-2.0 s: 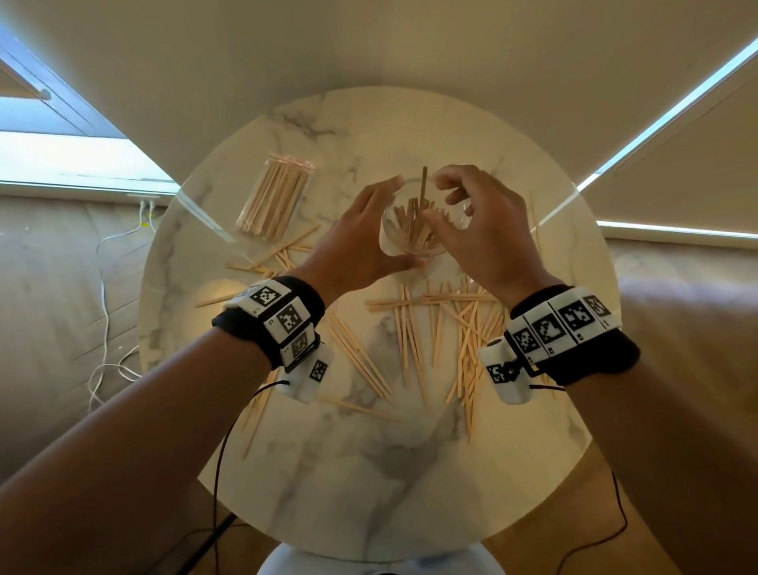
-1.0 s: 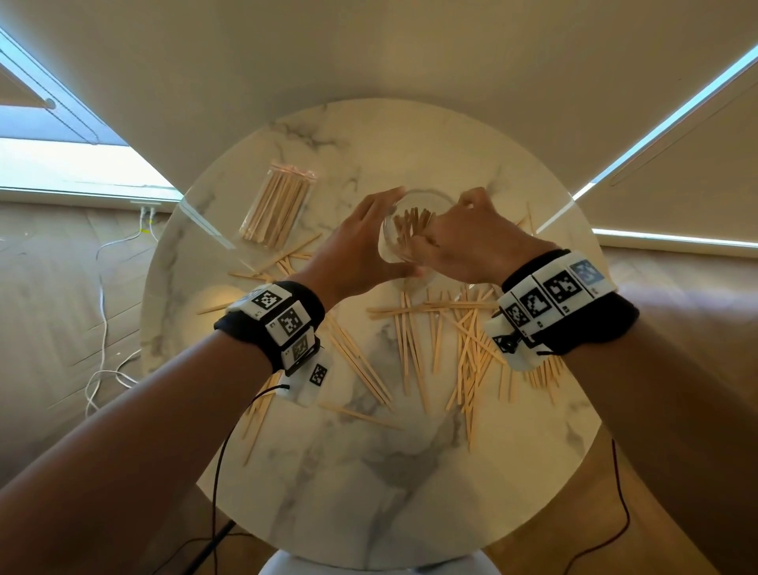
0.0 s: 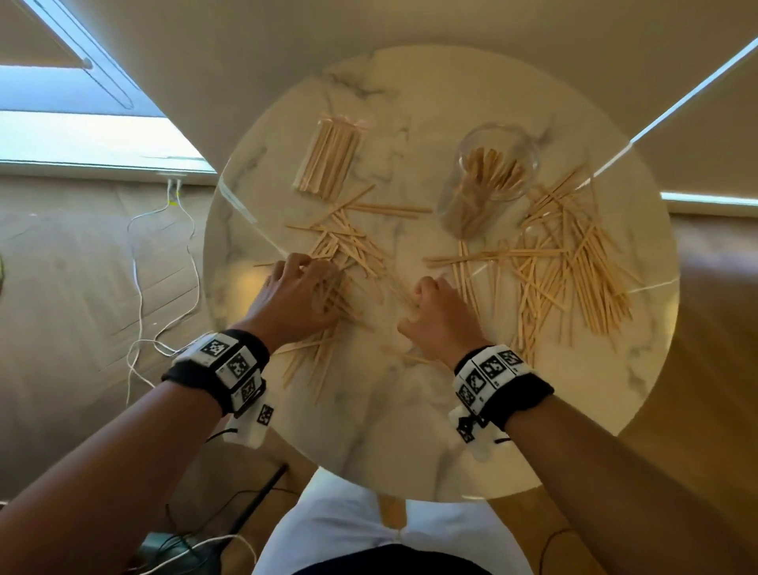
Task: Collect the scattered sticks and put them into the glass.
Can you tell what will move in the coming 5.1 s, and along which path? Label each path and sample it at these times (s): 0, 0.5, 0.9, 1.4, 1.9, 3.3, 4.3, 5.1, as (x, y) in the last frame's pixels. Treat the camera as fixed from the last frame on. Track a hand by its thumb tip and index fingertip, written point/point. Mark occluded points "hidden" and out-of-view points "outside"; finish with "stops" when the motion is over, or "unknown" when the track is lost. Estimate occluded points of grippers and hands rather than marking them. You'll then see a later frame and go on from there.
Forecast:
bunch of wooden sticks: (334, 302) (341, 304) (346, 297) (346, 296) (347, 291) (349, 282) (358, 279) (367, 279)
left hand: (342, 317)/(330, 267) (338, 300)/(333, 269) (343, 282)/(328, 273) (341, 282)/(336, 280) (345, 281)/(331, 275) (327, 270)/(326, 279) (354, 289)/(339, 268) (360, 280)/(342, 278)
right hand: (401, 321)/(418, 297) (393, 303)/(411, 310) (398, 306)/(417, 307) (398, 299)/(412, 294) (417, 295)/(424, 292) (372, 283)/(387, 274) (430, 305)/(445, 312) (433, 306)/(447, 319)

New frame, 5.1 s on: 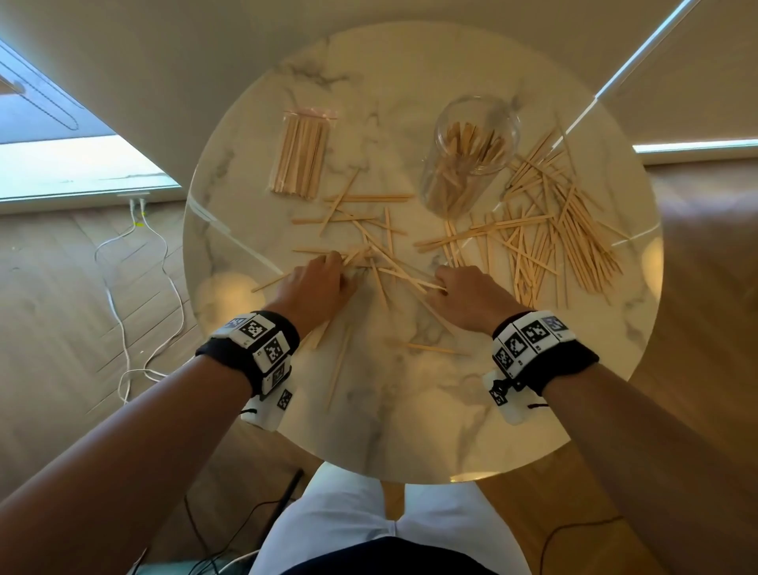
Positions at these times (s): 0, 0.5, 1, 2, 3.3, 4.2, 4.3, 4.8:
bunch of wooden sticks: (361, 273) (345, 279) (358, 283) (351, 266) (366, 265) (365, 273) (376, 277) (400, 275)
left hand: (354, 275)/(335, 275) (340, 289)/(321, 283) (346, 301)/(335, 292) (346, 276)/(335, 281) (376, 277)/(354, 286) (358, 288)/(352, 301) (368, 291)/(362, 304) (393, 285)/(383, 305)
right hand: (432, 289)/(447, 300) (438, 296)/(449, 286) (394, 291)/(407, 291) (418, 260)/(431, 288) (449, 322)/(466, 322) (403, 259)/(407, 276) (389, 250)/(391, 275) (412, 242)/(413, 267)

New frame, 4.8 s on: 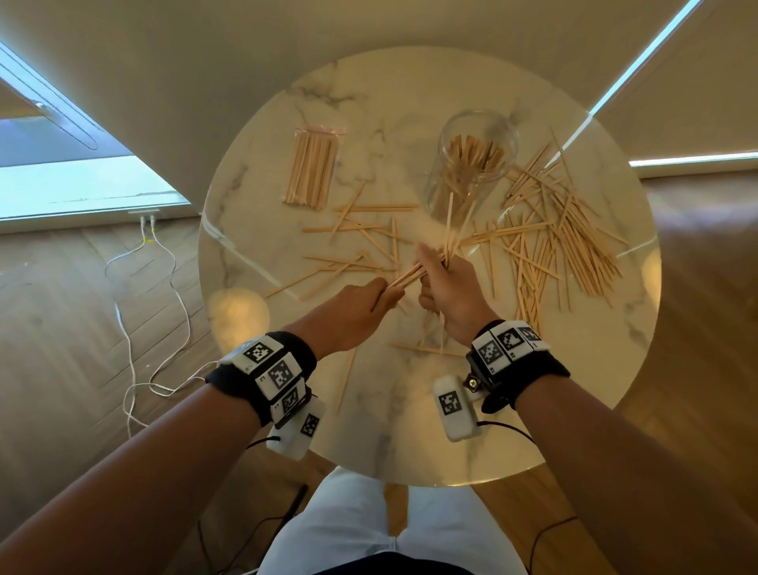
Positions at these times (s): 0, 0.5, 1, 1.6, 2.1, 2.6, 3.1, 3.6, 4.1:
bunch of wooden sticks: (407, 277) (432, 272) (451, 267) (454, 258) (429, 300) (424, 318) (421, 312) (441, 275) (439, 277)
left hand: (402, 286)/(392, 307) (411, 295)/(408, 315) (424, 290)/(419, 311) (373, 235)/(403, 242) (371, 205)/(391, 188) (416, 230)/(445, 251) (394, 221)/(434, 238) (373, 235)/(400, 211) (400, 259)/(413, 220)
right hand: (419, 246)/(420, 270) (421, 246)/(421, 270) (458, 229)/(447, 248) (480, 205)/(459, 237) (398, 287)/(417, 303) (384, 302)/(396, 319) (382, 292)/(395, 296) (436, 224)/(446, 247) (427, 243)/(431, 272)

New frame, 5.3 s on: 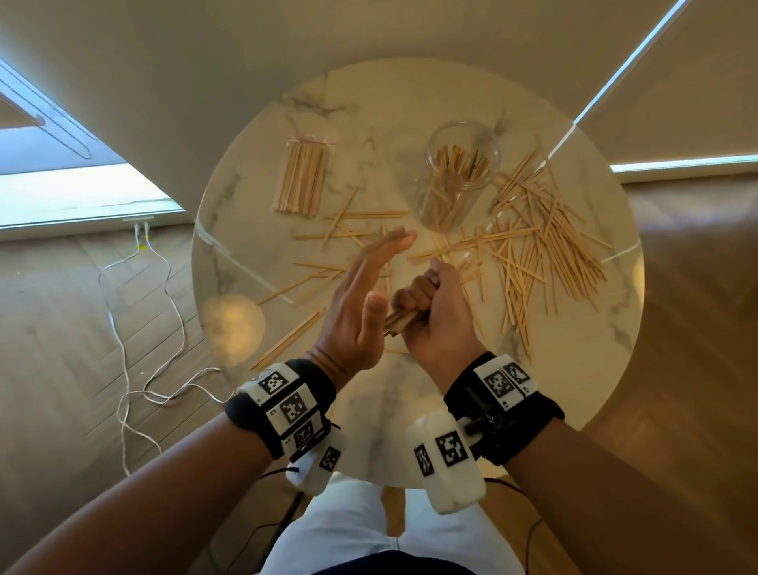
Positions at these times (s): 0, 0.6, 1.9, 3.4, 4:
bunch of wooden sticks: (429, 299) (423, 320) (427, 323) (473, 139) (443, 160)
left hand: (379, 275)/(404, 239) (419, 256)/(435, 242) (409, 271)/(419, 253) (464, 178)/(434, 133) (458, 182)/(430, 129)
right hand: (427, 261)/(435, 287) (391, 290)/(409, 304) (393, 309)/(414, 320) (462, 145)/(464, 148) (471, 149)/(455, 126)

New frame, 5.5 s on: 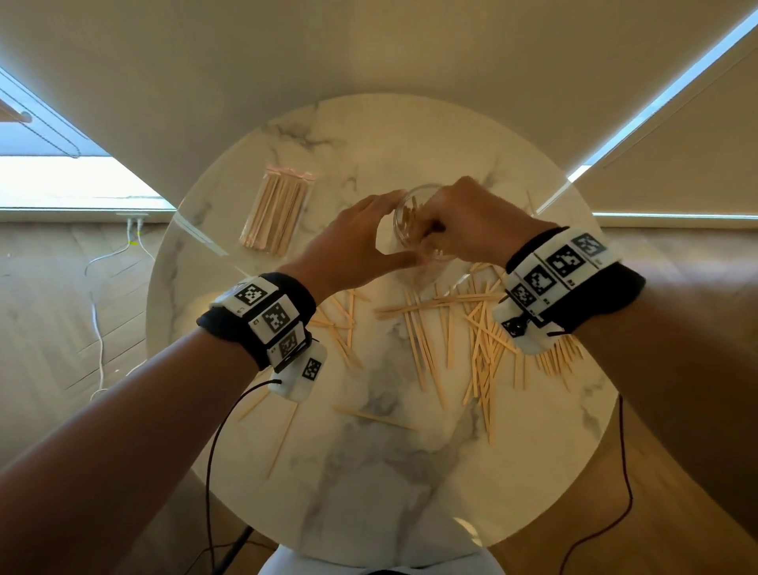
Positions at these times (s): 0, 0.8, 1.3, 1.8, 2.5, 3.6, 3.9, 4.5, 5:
bunch of wooden sticks: (415, 219) (426, 235) stops
small bunch of wooden sticks: hidden (305, 322) (285, 373) (286, 371) (287, 354) (315, 337) (315, 340) (313, 343) (299, 347)
left hand: (422, 261)/(408, 195) (311, 432)/(290, 350) (271, 392)/(276, 378) (270, 385)/(270, 378) (276, 381)/(274, 374) (270, 365)/(271, 345) (276, 366)/(272, 360) (261, 344)/(256, 344) (258, 352)/(262, 340)
right hand: (428, 240)/(416, 241) (374, 429)/(377, 418) (351, 421)/(368, 407) (337, 350)/(354, 343) (369, 354)/(377, 361) (349, 352)/(363, 359) (359, 351)/(371, 363) (369, 350)/(376, 362) (355, 362)/(367, 369)

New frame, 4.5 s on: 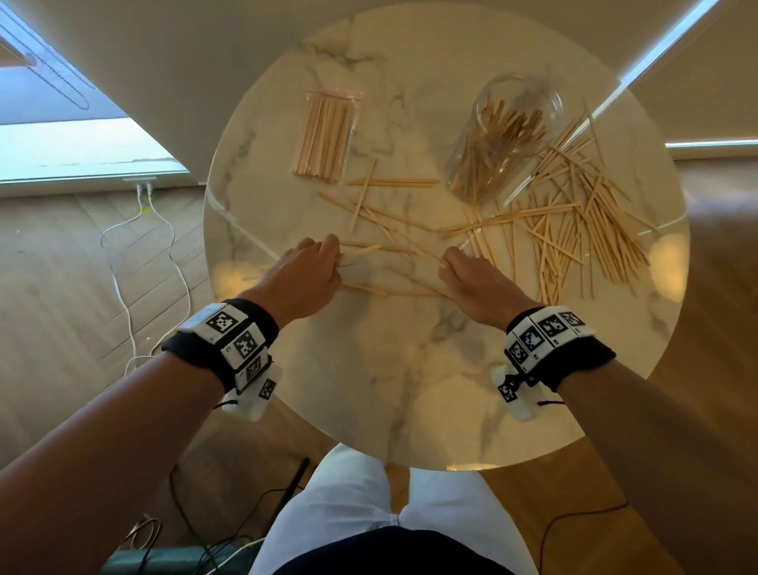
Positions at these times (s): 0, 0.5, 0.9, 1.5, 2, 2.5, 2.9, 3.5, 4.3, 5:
small bunch of wooden sticks: (385, 263) (369, 270) (365, 274) (359, 280) (345, 259) (330, 283) (336, 292) (346, 295) (429, 246) (514, 248)
left hand: (334, 266)/(330, 265) (330, 275)/(332, 264) (344, 269)/(339, 269) (347, 282)/(345, 277) (318, 257)/(311, 263) (321, 303)/(317, 287) (321, 298)/(319, 291) (323, 297)/(329, 277) (386, 267)/(384, 247) (440, 274)/(421, 282)
right hand: (443, 265)/(449, 278) (425, 282)/(438, 287) (453, 264)/(461, 278) (407, 269)/(437, 283) (412, 291)/(416, 288) (418, 284)/(428, 289) (412, 277)/(414, 287) (412, 290)/(413, 302) (408, 236)/(406, 250) (528, 209)/(515, 241)

